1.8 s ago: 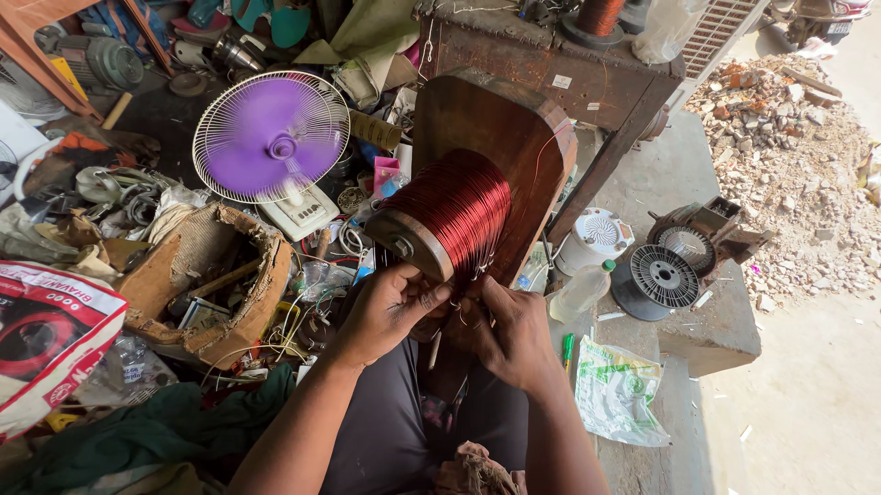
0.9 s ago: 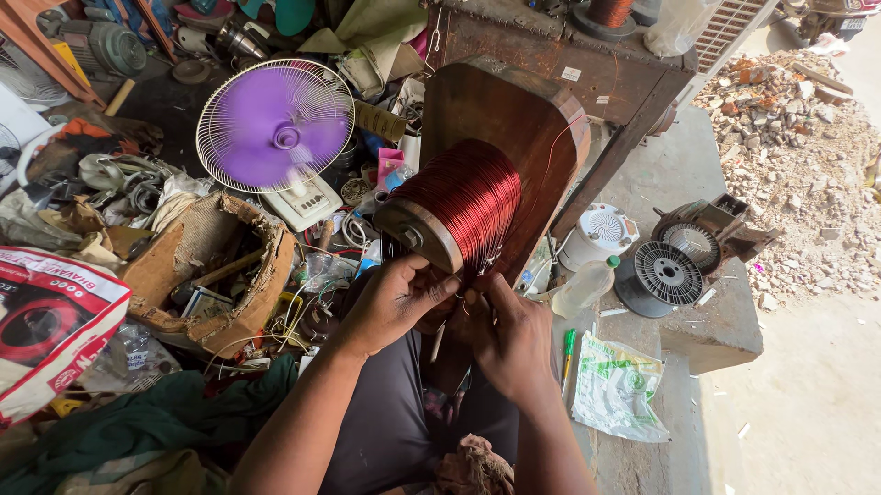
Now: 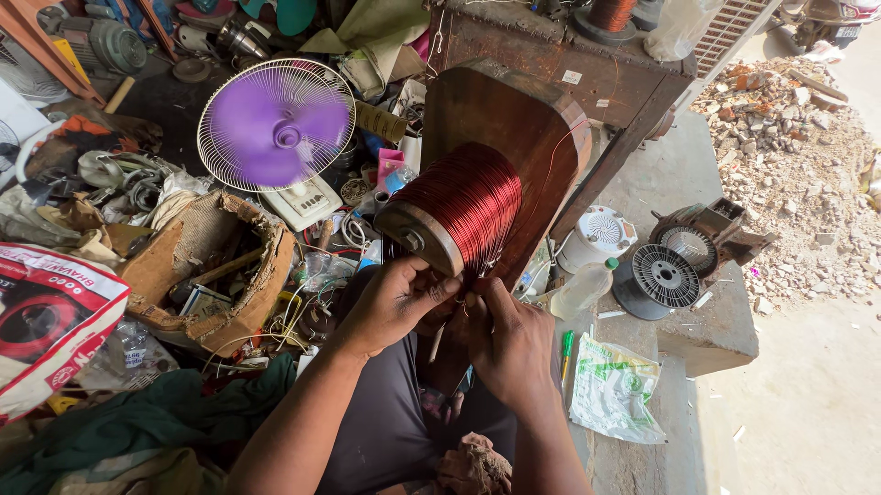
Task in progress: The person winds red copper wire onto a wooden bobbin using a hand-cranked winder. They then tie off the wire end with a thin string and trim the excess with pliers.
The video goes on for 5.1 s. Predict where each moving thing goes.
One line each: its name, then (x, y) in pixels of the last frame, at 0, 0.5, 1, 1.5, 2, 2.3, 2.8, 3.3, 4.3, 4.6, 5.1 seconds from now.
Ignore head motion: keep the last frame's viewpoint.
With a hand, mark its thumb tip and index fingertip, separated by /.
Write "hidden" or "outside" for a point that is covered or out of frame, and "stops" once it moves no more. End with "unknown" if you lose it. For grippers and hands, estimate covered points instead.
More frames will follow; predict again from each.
wooden winder with red copper wire coil: (480, 193) (481, 196) (483, 198) (477, 198) (462, 210) (459, 206) (464, 201) stops
thin white string: (464, 308) (459, 295) (453, 307) (462, 306) (454, 316) (447, 318) (456, 319) (470, 318) (516, 310) stops
left hand: (453, 285)/(460, 278) (423, 282)/(437, 286) (427, 311)/(429, 315) (446, 309)/(454, 301) (443, 323)/(446, 313) (435, 321)/(439, 312) (428, 312)/(434, 305) (437, 323)/(442, 303) (439, 320)/(442, 307) (442, 312)/(446, 302) (437, 299)/(440, 294)
right hand: (471, 297)/(476, 295) (479, 303)/(485, 292) (457, 314)/(451, 302) (457, 324)/(448, 308) (445, 341)/(437, 326) (445, 348)/(432, 325) (476, 338)/(484, 330) (462, 329)/(473, 316) (458, 329)/(465, 319) (461, 328)/(467, 317) (464, 325)/(470, 315)

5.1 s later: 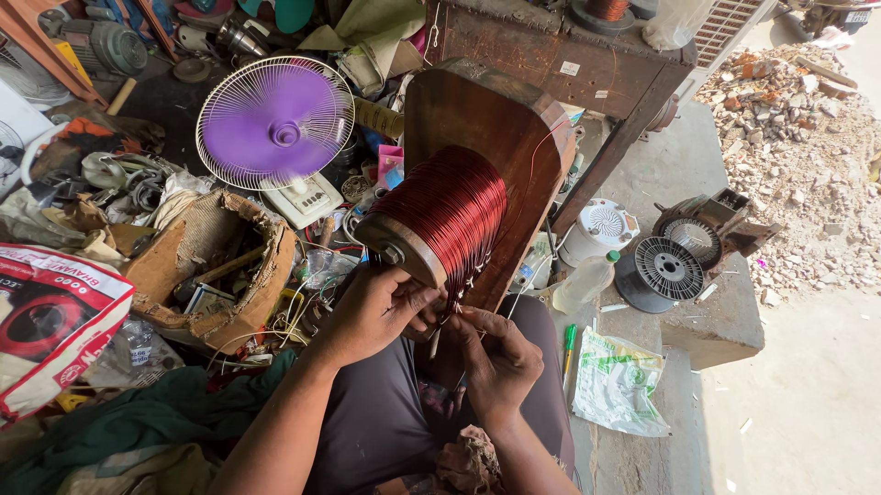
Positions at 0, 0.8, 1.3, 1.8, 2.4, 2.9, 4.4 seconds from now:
wooden winder with red copper wire coil: (465, 197) (468, 196) (485, 181) (471, 195) (481, 186) (475, 192) (476, 208)
thin white string: (513, 305) (446, 291) (467, 264) (555, 338) (547, 331) (549, 332) hidden
left hand: (434, 295)/(437, 290) (412, 292)/(423, 290) (480, 288)/(451, 275) (450, 314)/(447, 296) (450, 271)/(454, 266) (458, 290)/(464, 278) (460, 299)/(460, 282)
right hand: (462, 320)/(468, 311) (498, 286)/(496, 285) (480, 249)/(488, 240) (468, 297)/(476, 288) (469, 288)/(470, 283) (467, 298)/(483, 291) (468, 311)/(482, 304)

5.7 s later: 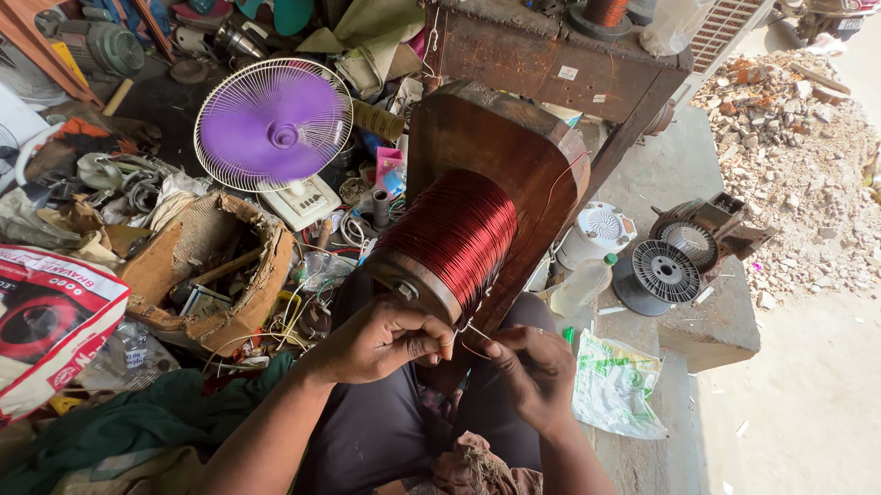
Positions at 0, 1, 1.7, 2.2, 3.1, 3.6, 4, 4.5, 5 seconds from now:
thin white string: (475, 330) (541, 347) (470, 344) (546, 333) (483, 346) (474, 344) (545, 347) (538, 345) (534, 344)
left hand: (440, 349)/(443, 355) (457, 362)/(475, 339) (445, 338)/(436, 326) (465, 377)/(452, 363) (452, 364)/(456, 352) (438, 334)/(449, 324) (446, 364)/(457, 351) (448, 357)/(467, 353) (466, 362)/(463, 348)
right hand: (485, 343)/(491, 346) (453, 380)/(466, 379) (479, 360)/(487, 366) (529, 392)/(521, 397) (520, 372)/(511, 379) (486, 385)/(489, 385) (468, 396)/(471, 395) (449, 409)/(451, 405) (449, 411)/(452, 405)

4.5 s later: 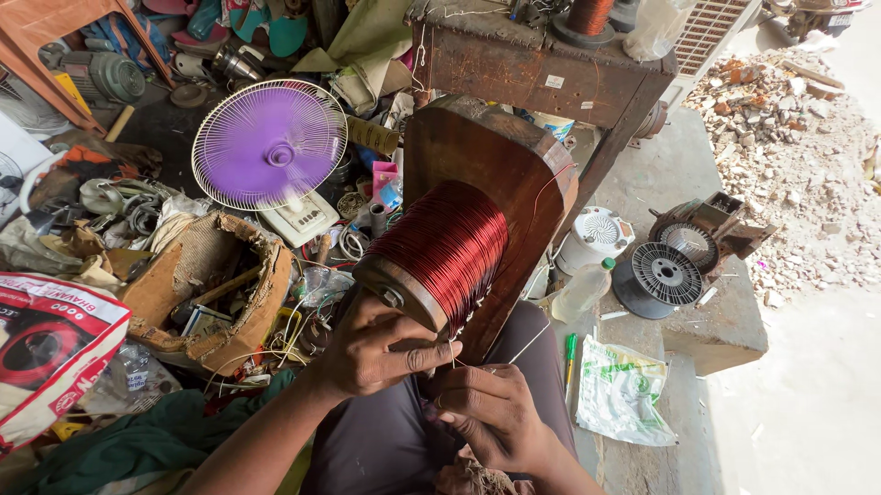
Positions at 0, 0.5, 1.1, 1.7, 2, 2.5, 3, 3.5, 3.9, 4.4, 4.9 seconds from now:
wooden winder with red copper wire coil: (465, 231) (462, 233) (465, 233) (464, 231) (469, 234) (470, 225) (445, 215) (423, 222) (420, 209) (438, 208) (443, 206)
thin white string: (527, 345) (523, 345) (467, 353) (537, 339) (476, 358) (465, 348) (510, 383) (488, 392) (471, 391) (475, 386) (490, 355)
red-handled pliers: hidden hidden hidden hidden hidden hidden hidden hidden hidden (595, 466) (483, 386)
left hand: (440, 362)/(458, 356) (457, 365)/(453, 351) (437, 343)/(427, 333) (451, 374)/(434, 361) (458, 374)/(444, 365) (434, 345)/(423, 328) (437, 327)/(422, 314) (404, 341)/(397, 334) (399, 337)/(388, 337) (425, 325)/(416, 313) (417, 327)/(408, 333)
right hand: (441, 413)/(443, 408) (441, 415)/(444, 409) (487, 384)/(486, 386) (478, 378)/(476, 382) (501, 390)/(500, 391) (464, 411)/(476, 397) (617, 384)/(631, 378) outside/(547, 484) outside/(533, 472) (568, 462)/(584, 433) (494, 435)/(473, 381)

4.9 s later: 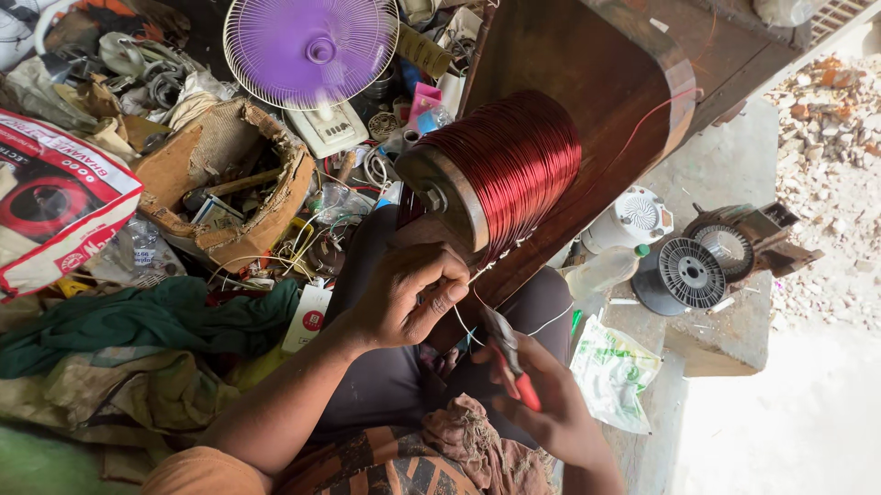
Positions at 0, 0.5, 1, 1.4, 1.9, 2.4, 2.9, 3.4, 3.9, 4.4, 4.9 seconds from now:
wooden winder with red copper wire coil: (530, 158) (529, 160) (533, 167) (533, 161) (541, 159) (535, 159) (511, 160) (534, 161) (520, 132) (463, 94) (449, 97)
thin white string: (530, 331) (524, 323) (535, 330) (551, 333) (645, 372) stops
red-handled pliers: (508, 357) (493, 331) (494, 334) (526, 375) (600, 420) (490, 418) (502, 433) (489, 401) (507, 396) (501, 375) (497, 361)
left hand: (465, 285)/(453, 289) (462, 289)/(453, 286) (461, 294)/(453, 293) (466, 319)/(448, 306) (484, 274)/(478, 259) (490, 289)/(480, 249) (469, 313)/(468, 241) (522, 317)/(541, 291) (555, 295)/(534, 254) (533, 249)/(511, 198) (521, 244)/(499, 193)
right hand: (508, 408)/(498, 350) (484, 387)/(473, 329) (483, 393)/(470, 321) (507, 425)/(500, 343) (570, 440)/(593, 392) (492, 444)/(506, 383) (482, 471)/(488, 398) (479, 434)/(474, 373) (496, 427)/(489, 364) (495, 402)/(481, 345) (490, 389)/(477, 331)

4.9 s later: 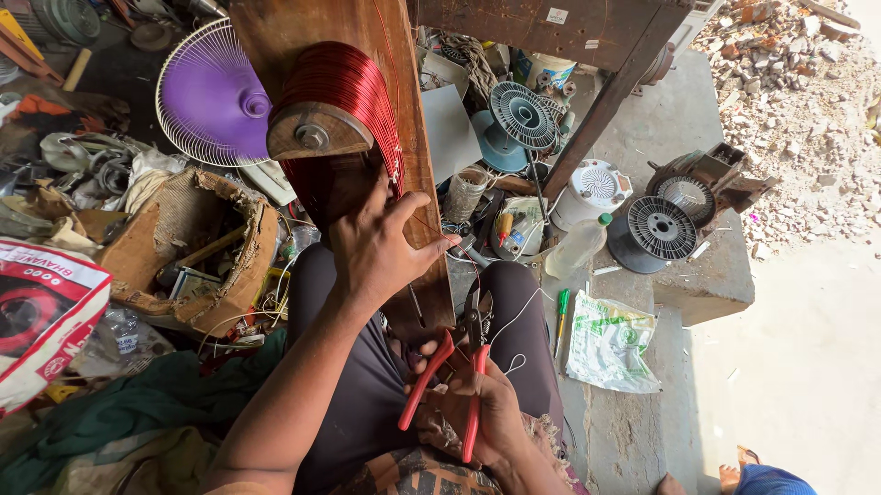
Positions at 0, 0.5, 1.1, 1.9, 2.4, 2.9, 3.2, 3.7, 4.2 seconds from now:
wooden winder with red copper wire coil: (350, 124) (353, 127) (354, 131) (355, 132) (349, 149) (365, 174) (376, 191) (402, 165) (407, 159)
red-handled pliers: (463, 357) (464, 356) (461, 353) (469, 354) (600, 364) hidden hidden hidden hidden
left hand: (458, 242)/(424, 200) (462, 250)/(429, 205) (464, 254)/(429, 210) (460, 250)/(421, 197) (415, 246)/(330, 191) (416, 290)/(358, 267) (393, 261)/(362, 283) (365, 212)/(370, 229) (374, 216)/(377, 233)
right hand: (459, 386)/(439, 334) (462, 380)/(443, 331) (455, 374)/(438, 321) (456, 387)/(443, 336) (578, 380)/(613, 363) (496, 450)/(510, 434) (531, 418)/(544, 411) (509, 299)/(513, 282) (394, 298)/(407, 240)

